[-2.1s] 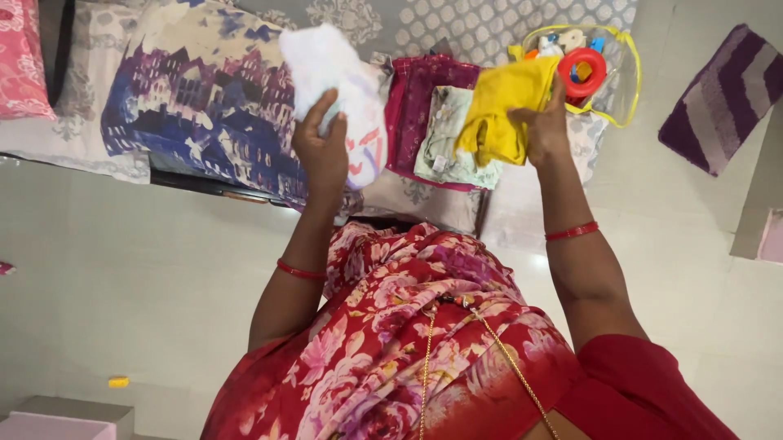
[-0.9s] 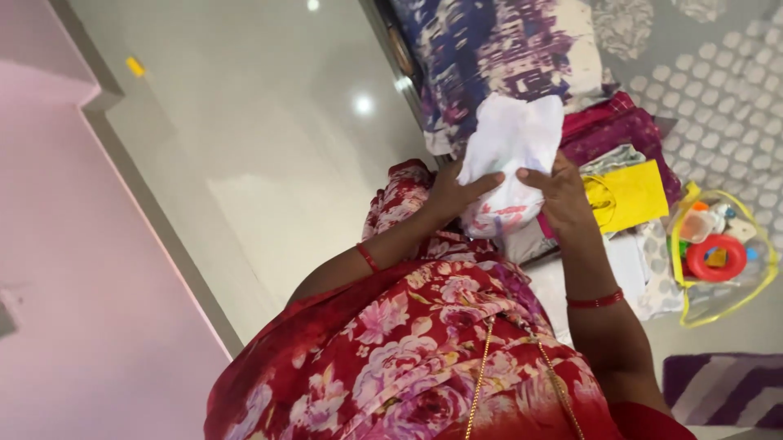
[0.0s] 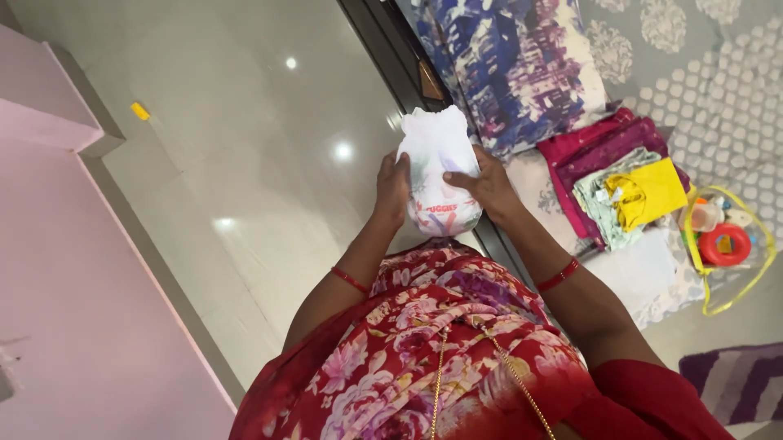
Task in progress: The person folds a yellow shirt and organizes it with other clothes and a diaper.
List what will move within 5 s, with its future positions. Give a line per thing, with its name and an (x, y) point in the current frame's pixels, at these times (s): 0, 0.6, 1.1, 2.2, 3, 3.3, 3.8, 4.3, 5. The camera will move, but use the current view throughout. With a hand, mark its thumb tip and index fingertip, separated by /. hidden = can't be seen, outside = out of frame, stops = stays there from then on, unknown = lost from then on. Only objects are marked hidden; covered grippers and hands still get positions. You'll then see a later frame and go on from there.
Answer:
white diaper: (438, 169) (351, 95) (212, 33) outside outside outside outside outside outside
left hand: (404, 155)/(407, 150) (295, 67)/(307, 64) (156, 28)/(192, 28) outside outside outside outside outside outside
right hand: (444, 177)/(449, 152) (357, 109)/(352, 70) (210, 39)/(210, 10) outside outside outside outside outside outside

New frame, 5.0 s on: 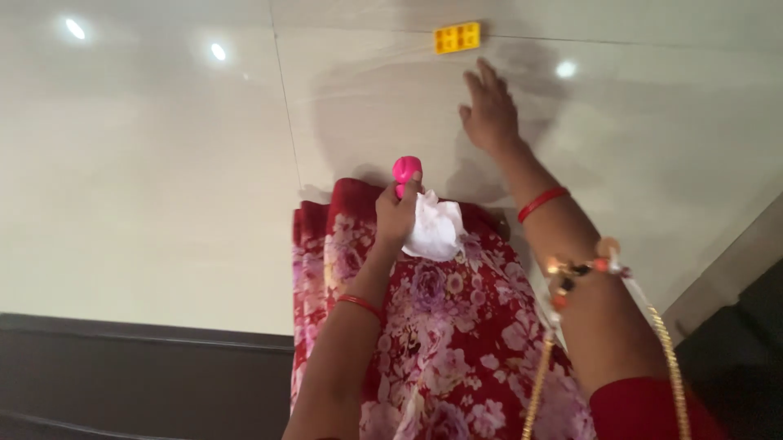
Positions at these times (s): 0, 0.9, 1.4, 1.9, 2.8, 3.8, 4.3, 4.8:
white diaper: (432, 227) (433, 260) (322, 331) (209, 294) outside outside outside outside
pink toy figure: (407, 176) (397, 229) (294, 265) (189, 218) outside outside outside outside
yellow toy block: (458, 38) (424, 231) (267, 279) (182, 246) outside outside outside outside
left hand: (420, 171)/(424, 184) (404, 227)/(400, 228) (297, 290)/(270, 279) (186, 243)/(159, 241) outside outside outside outside
right hand: (468, 104)/(473, 67) (418, 215)/(411, 208) (289, 288)/(281, 260) (188, 235)/(188, 226) outside outside outside outside

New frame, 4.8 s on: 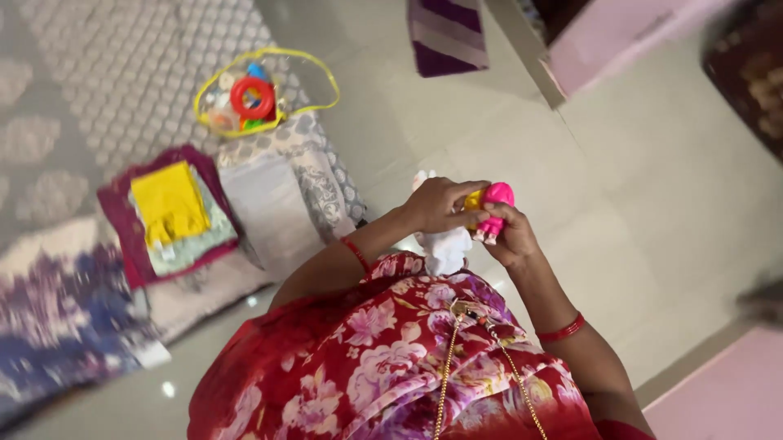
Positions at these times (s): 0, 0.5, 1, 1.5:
white diaper: (442, 241) (416, 165) (321, 101) (290, 123)
pink toy figure: (494, 210) (426, 112) (332, 42) (239, 47)
yellow toy block: (473, 202) (405, 113) (319, 48) hidden
left hand: (483, 220)/(489, 184) (408, 110)/(398, 93) (297, 66)/(290, 72) (256, 108)/(256, 123)
right hand: (489, 205)/(474, 195) (416, 110)/(405, 110) (322, 50)/(320, 49) (246, 61)/(235, 42)

